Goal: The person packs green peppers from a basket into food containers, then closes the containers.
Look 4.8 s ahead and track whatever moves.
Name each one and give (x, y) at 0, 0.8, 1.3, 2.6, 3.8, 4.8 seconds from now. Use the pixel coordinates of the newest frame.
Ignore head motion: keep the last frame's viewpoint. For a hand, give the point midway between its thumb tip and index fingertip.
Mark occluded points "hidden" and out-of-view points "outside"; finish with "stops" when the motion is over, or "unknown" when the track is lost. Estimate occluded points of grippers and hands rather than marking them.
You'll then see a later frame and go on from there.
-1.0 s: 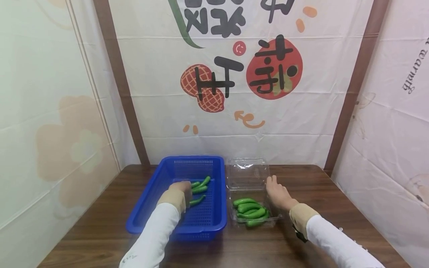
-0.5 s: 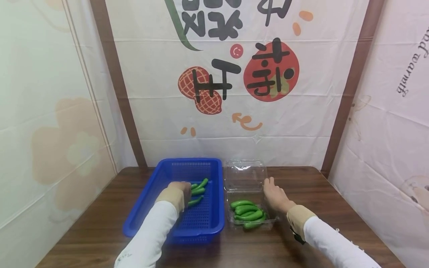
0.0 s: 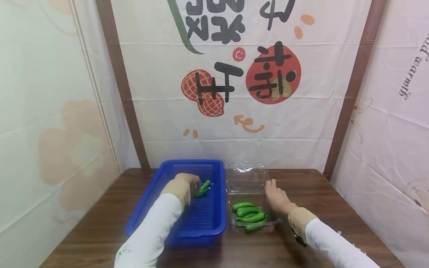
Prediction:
green pepper: (202, 192) (227, 178) (245, 186) (243, 204) stops
left hand: (185, 194) (211, 180) (228, 189) (229, 202) (212, 181) (188, 194)

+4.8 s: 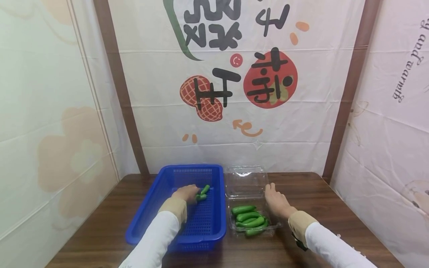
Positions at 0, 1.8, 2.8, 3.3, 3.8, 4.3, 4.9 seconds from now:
green pepper: (200, 197) hidden (209, 185) (220, 181) (235, 179) (249, 188) (255, 204)

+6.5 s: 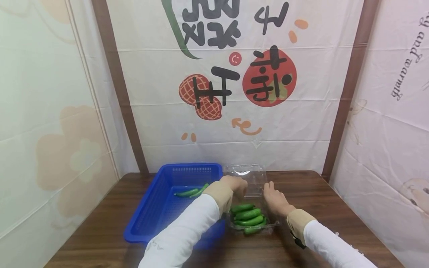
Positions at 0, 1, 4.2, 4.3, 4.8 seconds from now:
green pepper: (200, 191) hidden hidden (206, 190) (214, 182)
left hand: (228, 197) (203, 189) unknown

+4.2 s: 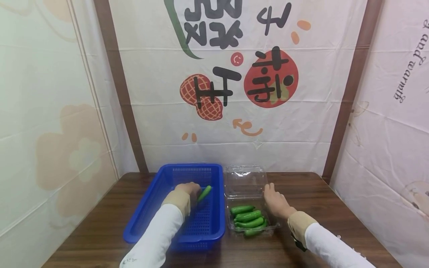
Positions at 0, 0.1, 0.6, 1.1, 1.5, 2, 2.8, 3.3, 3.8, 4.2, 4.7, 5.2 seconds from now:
green pepper: hidden (206, 191) (214, 183) (230, 183) (244, 191) (246, 203) (246, 209) stops

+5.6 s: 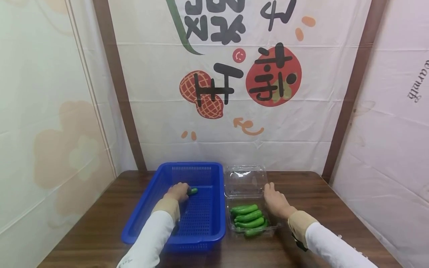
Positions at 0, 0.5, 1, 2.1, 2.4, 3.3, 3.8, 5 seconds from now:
green pepper: (192, 191) (190, 195) (191, 192) (201, 181) (210, 177) (244, 191) (256, 198) (252, 213)
left hand: (180, 194) (179, 196) (180, 195) (192, 182) (200, 178) (230, 192) (240, 200) (241, 207)

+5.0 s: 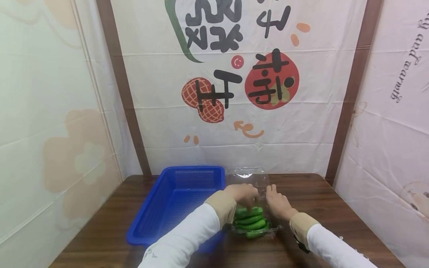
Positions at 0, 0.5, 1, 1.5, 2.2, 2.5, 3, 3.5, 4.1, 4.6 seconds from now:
clear plastic clamshell container: (251, 203) (250, 201) (252, 201) (253, 204) (256, 208) stops
left hand: (243, 207) (223, 183) (218, 169) (225, 176) (225, 193) (227, 203) (227, 217) stops
right hand: (260, 195) (261, 193) (261, 190) (262, 193) (274, 193) (273, 194) (272, 203) (271, 208) stops

